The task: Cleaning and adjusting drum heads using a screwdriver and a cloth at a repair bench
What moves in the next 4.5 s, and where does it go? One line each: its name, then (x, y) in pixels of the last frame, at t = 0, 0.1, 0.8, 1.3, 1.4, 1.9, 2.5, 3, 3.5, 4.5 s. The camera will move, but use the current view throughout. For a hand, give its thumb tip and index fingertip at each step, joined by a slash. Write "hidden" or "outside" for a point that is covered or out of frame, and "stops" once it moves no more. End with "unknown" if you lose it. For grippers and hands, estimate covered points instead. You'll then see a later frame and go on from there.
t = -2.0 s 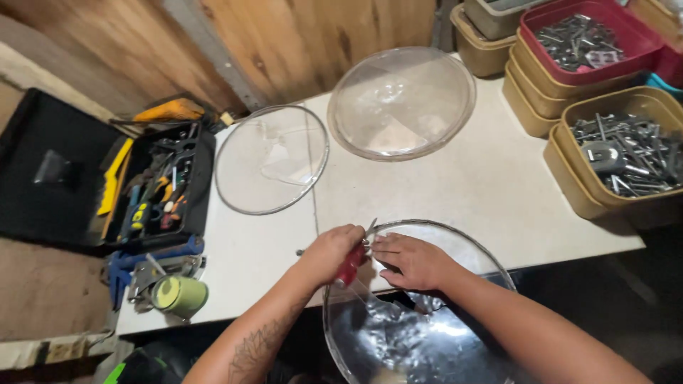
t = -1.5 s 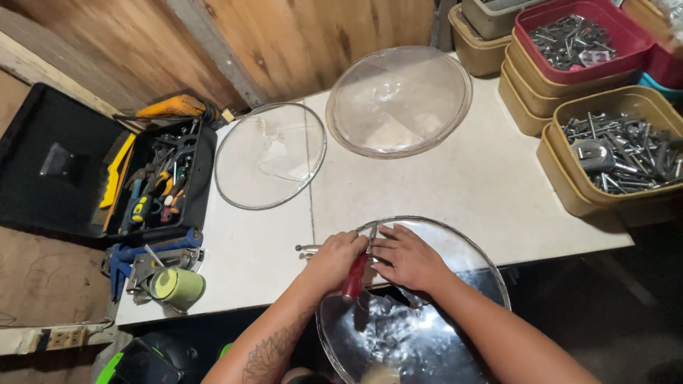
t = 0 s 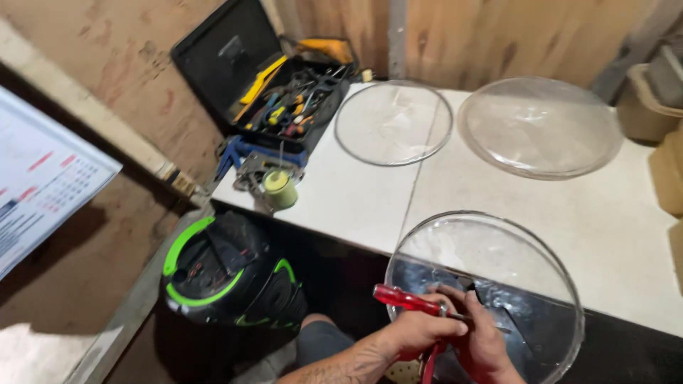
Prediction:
red-handled screwdriver: (418, 304) (416, 302) (418, 301) (398, 253) (411, 246) (456, 241) (456, 237) (457, 244) (458, 248) (463, 249)
metal locking pliers: hidden hidden hidden hidden hidden (422, 207) (428, 193) (426, 197) (425, 204) (433, 200)
left hand: (464, 328)/(452, 319) (461, 328)/(456, 323) (460, 321)/(445, 321) (429, 254)/(418, 252) (441, 250)/(431, 242) (469, 236)/(472, 231) (472, 226)/(470, 228) (469, 229)/(466, 233) (473, 229)/(471, 233) (479, 233)/(476, 233)
right hand: (471, 292)/(436, 289) (462, 295)/(435, 291) (455, 293)/(432, 288) (472, 271)/(478, 253) (474, 255)/(485, 234) (478, 247)/(485, 233) stops

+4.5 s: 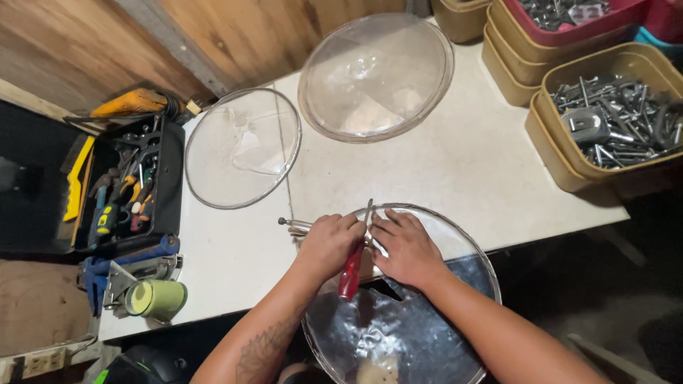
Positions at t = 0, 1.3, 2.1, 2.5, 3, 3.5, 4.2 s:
red-handled screwdriver: (355, 259) (363, 265) (353, 255) (347, 258) (345, 251) (346, 248) (355, 257)
metal locking pliers: (300, 227) (305, 249) (298, 232) (293, 239) (292, 232) (294, 228) (300, 226)

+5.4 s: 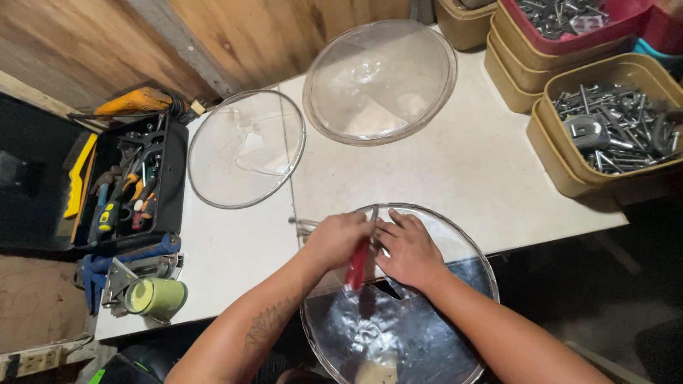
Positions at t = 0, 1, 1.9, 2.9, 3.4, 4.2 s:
red-handled screwdriver: (361, 256) (360, 250) (367, 258) (314, 245) (274, 252) (274, 252)
metal locking pliers: (306, 226) (309, 226) (315, 224) (271, 228) (251, 230) (251, 230)
torn clear drum head film: (399, 298) (398, 297) (398, 298) (397, 299) (399, 275) (391, 266)
silver drum head hoop: (399, 298) (398, 297) (398, 298) (397, 299) (399, 275) (391, 266)
left hand: (369, 239)/(368, 236) (369, 227)/(375, 225) (377, 236)/(378, 234) (316, 229)/(321, 224) (286, 307)/(286, 308) (310, 306)/(314, 312)
right hand: (377, 249)/(372, 231) (374, 250)/(374, 234) (374, 252)/(376, 236) (370, 248)/(372, 231) (457, 223)/(464, 207) (494, 267)/(474, 263)

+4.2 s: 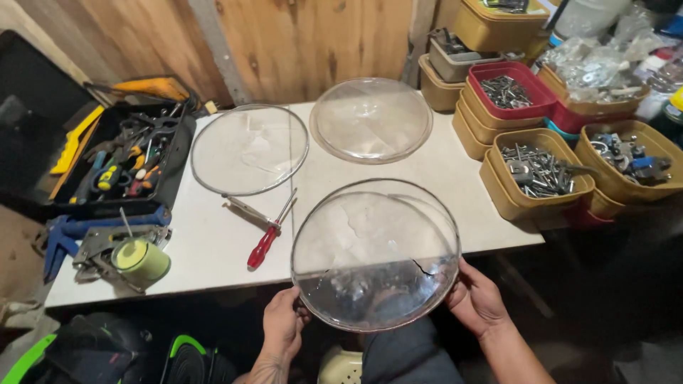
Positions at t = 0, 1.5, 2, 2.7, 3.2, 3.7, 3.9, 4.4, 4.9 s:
torn clear drum head film: (376, 254) (390, 236) (401, 233) (395, 262) (373, 247) (378, 246) (372, 246) stops
silver drum head hoop: (376, 254) (387, 244) (390, 249) (399, 267) (397, 266) (403, 255) (402, 253) (401, 248) (395, 257)
thin dark wire ring: hidden (390, 235) (401, 233) (395, 262) (373, 247) (378, 246) (372, 246) stops
left hand: (296, 288)/(299, 294) (336, 281)/(336, 286) (355, 296)/(361, 295) (343, 307)/(340, 315) (324, 293)/(325, 289) (326, 290)/(305, 269) (382, 289)/(383, 281) (422, 299)/(410, 294) (427, 298)/(413, 290)
right hand: (457, 259)/(442, 256) (447, 275)/(432, 262) (460, 268)/(447, 258) (428, 327)/(427, 315) (426, 311)/(427, 309) (428, 305)/(423, 295) (424, 303)/(418, 294) (419, 315)/(413, 303) (417, 301)/(411, 301)

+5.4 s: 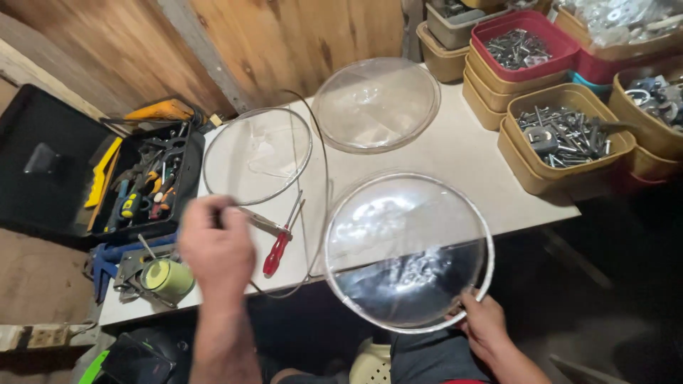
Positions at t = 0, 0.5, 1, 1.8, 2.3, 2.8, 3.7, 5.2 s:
torn clear drum head film: (404, 249) (399, 225) (395, 221) (537, 158) (582, 135) (627, 112) (369, 104) (369, 104)
silver drum head hoop: (409, 252) (412, 244) (410, 243) (404, 245) (404, 245) (406, 251) (408, 238) (418, 237)
thin dark wire ring: (267, 194) (210, 181) (189, 204) (252, 165) (397, 237) (401, 243) (405, 237) (419, 237)
left hand: (232, 214)/(236, 204) (169, 261)/(167, 257) (149, 293)/(146, 291) (301, 290)/(295, 278) (416, 313)/(413, 306) (440, 349)/(428, 307) (433, 292)/(429, 292) (364, 285)/(363, 296)
right hand: (459, 293)/(460, 295) (447, 285)/(479, 254) (454, 259)/(463, 261) (596, 251)/(607, 218) unknown

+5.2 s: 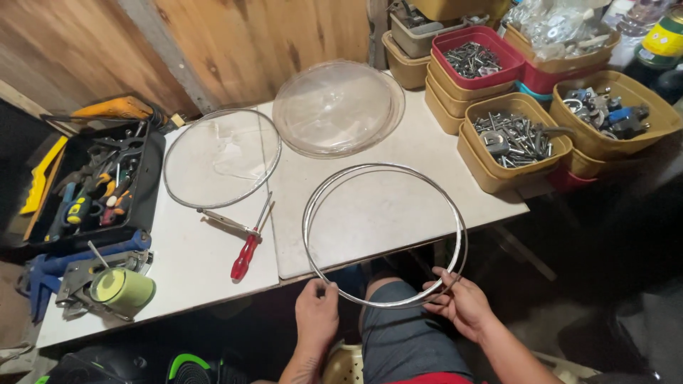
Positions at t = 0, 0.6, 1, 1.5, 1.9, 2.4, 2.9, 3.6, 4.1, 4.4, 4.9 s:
silver drum head hoop: (384, 235) (385, 230) (386, 232) (383, 233) (383, 229) (383, 233) (380, 230) (382, 229) (383, 222) (382, 229) (384, 271)
thin dark wire ring: (385, 236) (388, 232) (389, 232) (386, 234) (387, 230) (387, 233) (384, 231) (381, 231) (381, 224) (380, 231) (383, 273)
left hand: (332, 285)/(332, 296) (331, 276)/(319, 279) (335, 278)/(326, 285) (329, 279)/(323, 283) (327, 272)/(318, 277) (334, 283)/(328, 294) (330, 277)/(325, 288) (334, 281)/(331, 281) (339, 280)/(337, 281) (340, 289)/(338, 287) (312, 315)/(314, 302)
right hand: (443, 272)/(433, 270) (449, 282)/(429, 274) (445, 284)/(431, 280) (441, 286)/(426, 281) (437, 287)/(424, 280) (435, 289)/(425, 282) (433, 289)/(424, 282) (432, 287)/(424, 285) (439, 273)/(430, 275) (431, 281)/(427, 284) (459, 242)/(455, 241)

